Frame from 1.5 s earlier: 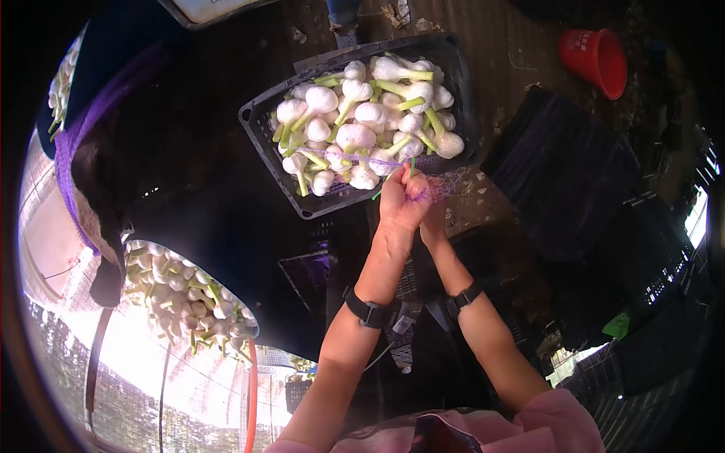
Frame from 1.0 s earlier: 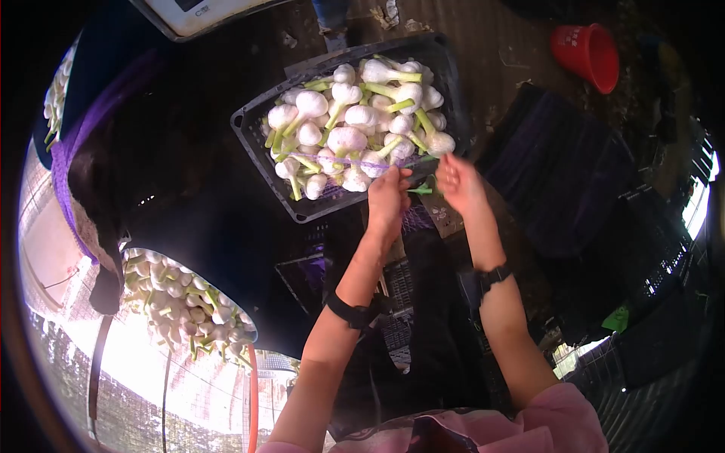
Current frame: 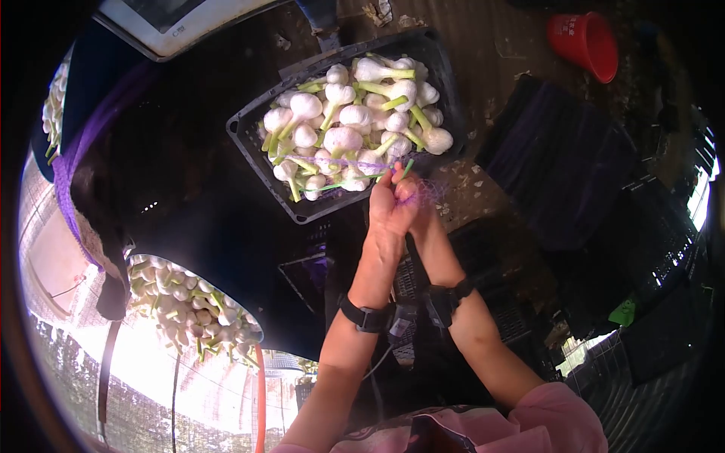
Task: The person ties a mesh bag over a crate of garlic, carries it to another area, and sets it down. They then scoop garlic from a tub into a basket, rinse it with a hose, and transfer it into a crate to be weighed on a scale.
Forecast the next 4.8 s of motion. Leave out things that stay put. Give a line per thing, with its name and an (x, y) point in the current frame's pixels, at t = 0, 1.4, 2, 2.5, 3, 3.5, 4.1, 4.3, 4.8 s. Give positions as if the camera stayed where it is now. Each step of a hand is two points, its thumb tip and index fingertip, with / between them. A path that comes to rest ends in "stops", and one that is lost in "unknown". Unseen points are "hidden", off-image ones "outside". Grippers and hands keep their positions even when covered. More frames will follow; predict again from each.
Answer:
black crate of garlic: (346, 125) (346, 125) (346, 125) (346, 125) (346, 125) (352, 118) (378, 156) (415, 220) (573, 348)
purple mesh bag of garlic: (355, 127) (353, 125) (356, 125) (357, 123) (363, 117) (379, 122) (415, 173) (478, 271) (600, 396)
green string: (406, 170) (402, 117) (391, 156) (382, 154) (345, 138) (345, 138) (362, 179) (401, 263) (556, 388)
left hand: (387, 166)/(390, 165) (397, 164)/(394, 152) (393, 163)/(395, 152) (370, 150)/(376, 147) (331, 148)/(332, 149) (285, 164)/(276, 158) (273, 198)/(280, 209) (276, 286)/(265, 286) outside
right hand: (414, 165)/(400, 166) (400, 152)/(401, 156) (402, 148)/(402, 157) (406, 144)/(407, 143) (537, 143)/(540, 143) (460, 93)/(464, 91) (501, 168)/(504, 171) (555, 273)/(556, 273) (608, 382)/(603, 382)

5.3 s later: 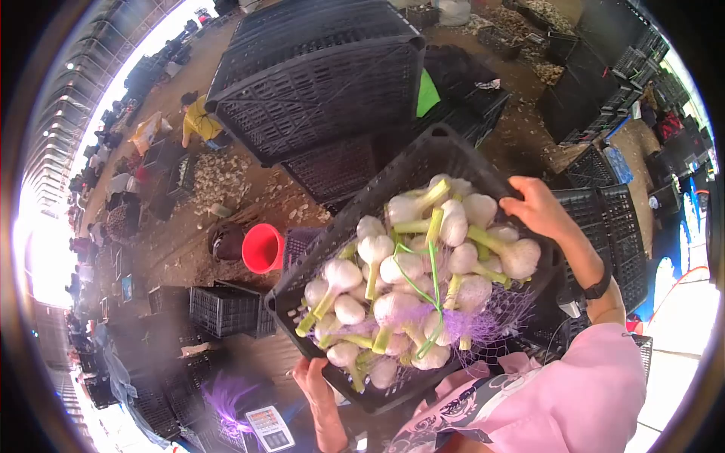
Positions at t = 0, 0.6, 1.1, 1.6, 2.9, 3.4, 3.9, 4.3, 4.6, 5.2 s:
black crate of garlic: (413, 272) (542, 212) (620, 198) (634, 214) (635, 183) (602, 96) (561, 77) (546, 91) (535, 108) (530, 116)
purple mesh bag of garlic: (413, 283) (545, 191) (628, 185) (647, 191) (641, 171) (602, 84) (565, 71) (549, 88) (536, 105) (530, 114)
green string: (434, 297) (636, 226) (682, 230) (681, 244) (678, 208) (624, 108) (569, 83) (549, 93) (536, 112) (529, 120)
left hand: (321, 360)/(325, 357) (426, 187)/(425, 199) (588, 114)/(574, 121) (629, 133)/(618, 138) (626, 110)/(622, 117) (573, 53)/(567, 57) (532, 39)/(526, 40) (524, 60)/(519, 59) (521, 81)/(516, 80) (517, 91)/(514, 89)
right hand: (504, 201)/(517, 201) (665, 195)/(665, 203) (678, 230)/(675, 239) (679, 250)/(675, 259) (684, 275)/(679, 285) (653, 135)/(653, 140) (600, 107)/(600, 112) (574, 117)/(577, 122) (555, 134)/(556, 138) (544, 141)/(546, 145)

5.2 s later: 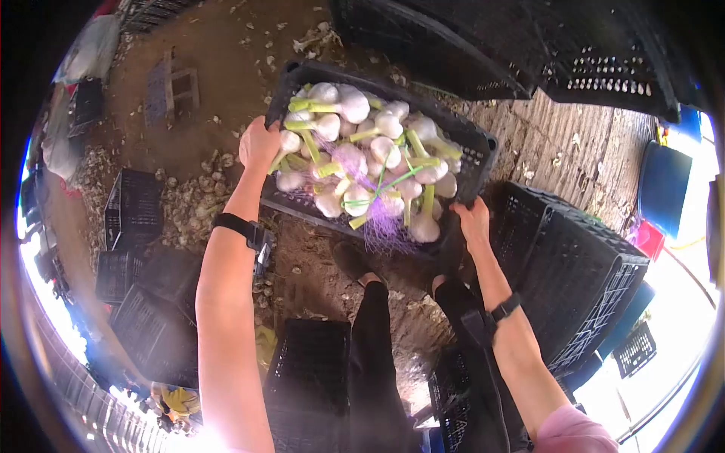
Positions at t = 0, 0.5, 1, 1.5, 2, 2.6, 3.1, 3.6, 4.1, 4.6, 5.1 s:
left hand: (275, 122)/(263, 119) (287, 264)/(282, 257) outside outside outside outside outside outside outside outside outside
right hand: (456, 205)/(462, 202) (466, 251)/(467, 248) (517, 337)/(517, 333) outside outside (239, 442)/(236, 433) outside outside outside outside (371, 452)/(370, 451)

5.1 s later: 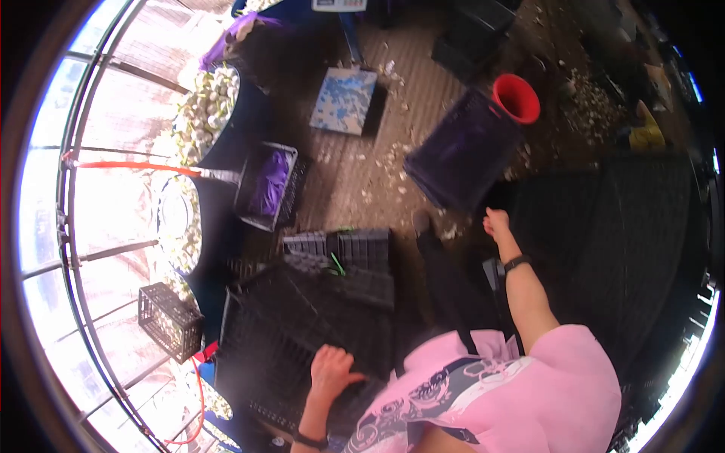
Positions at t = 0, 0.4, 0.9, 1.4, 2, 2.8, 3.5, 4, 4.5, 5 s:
crate lined with purple mesh: (467, 147) (467, 147) (467, 147) (422, 117) (264, 160) (241, 188) (242, 194) stops
white plastic colander basket: (176, 213) (176, 213) (176, 213) (176, 213) (176, 213) (176, 213) (177, 216) (150, 239) (178, 295) (153, 218)
left hand: (363, 378)/(348, 367) (358, 380)/(347, 364) (347, 376)/(337, 359) (350, 310)/(341, 290) (253, 204)/(244, 208) (229, 234)/(222, 242) (196, 259)/(193, 271) (198, 265)/(202, 266) (202, 265)/(205, 264) (189, 255)/(184, 268)
right hand: (485, 207)/(486, 213) (480, 193)/(486, 198) (475, 179)/(477, 184) (449, 137)/(454, 138) (259, 184)/(268, 189) (196, 163)/(203, 165) (186, 206)/(188, 205) (150, 222)/(138, 226) (174, 282)/(171, 294) (155, 205)/(143, 212)

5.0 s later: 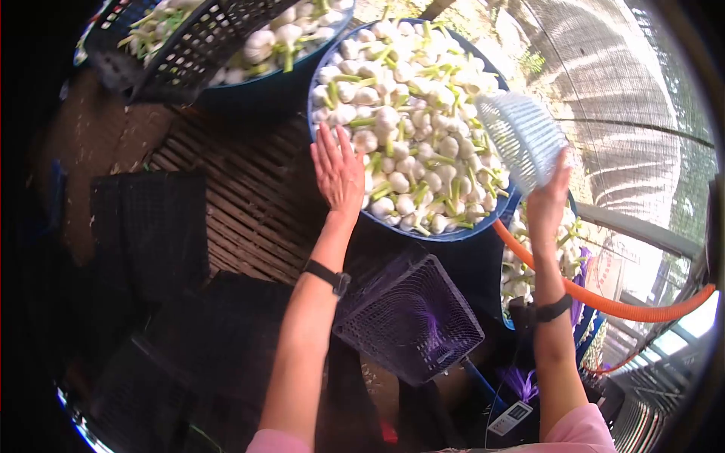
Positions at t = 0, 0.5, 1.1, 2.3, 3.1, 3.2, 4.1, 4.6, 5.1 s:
white plastic colander basket: (523, 142) (485, 157) (462, 155) (524, 206) (438, 339) (431, 333) (429, 325) (435, 327) (437, 330)
scoop of garlic bulbs: hidden hidden (438, 155) (531, 204) (425, 334) (415, 326) (411, 315) stops
left hand: (363, 152)/(338, 126) (398, 126)/(354, 119) (420, 139)/(391, 137) (557, 205)/(541, 164) (409, 327)/(387, 314) (387, 322)/(377, 313) (389, 297)/(376, 284) (381, 310)/(381, 309) (377, 322)/(380, 313)
right hand: (543, 187)/(564, 148) (489, 195)/(516, 174) (466, 183)/(483, 171) (527, 253)/(525, 239) (446, 367)/(464, 345) (439, 358)/(457, 338) (437, 350)/(455, 333) (442, 351)/(464, 333) (444, 350)/(466, 333)

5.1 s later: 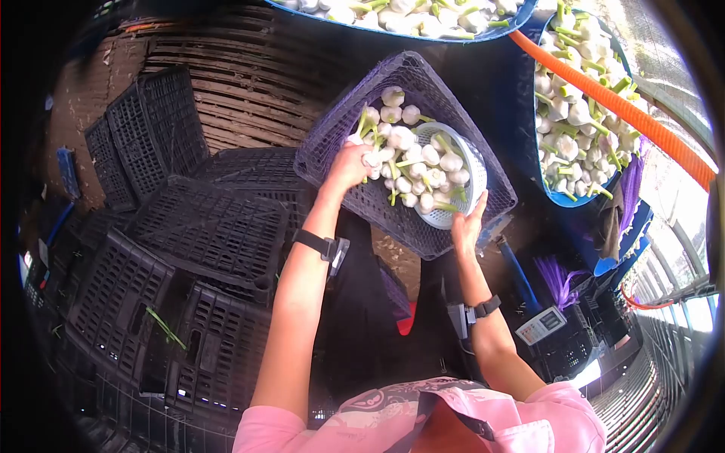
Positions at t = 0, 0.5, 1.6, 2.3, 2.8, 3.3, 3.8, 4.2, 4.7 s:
white plastic colander basket: (444, 176) (445, 175) (448, 175) (448, 174) (447, 174) (451, 175) (470, 210) (484, 215) (519, 191)
scoop of garlic bulbs: (408, 156) (403, 155) (398, 155) (398, 155) (398, 156) (398, 154) (394, 151) (392, 139) (392, 139)
left hand: (367, 166)/(371, 155) (261, 126)/(242, 110) (383, 27)/(380, 11) (376, 17)/(379, 11) (368, 18)/(369, 18) (230, 71)/(226, 60) (362, 154)/(363, 139) (390, 178)/(370, 149) (418, 198)/(409, 170)

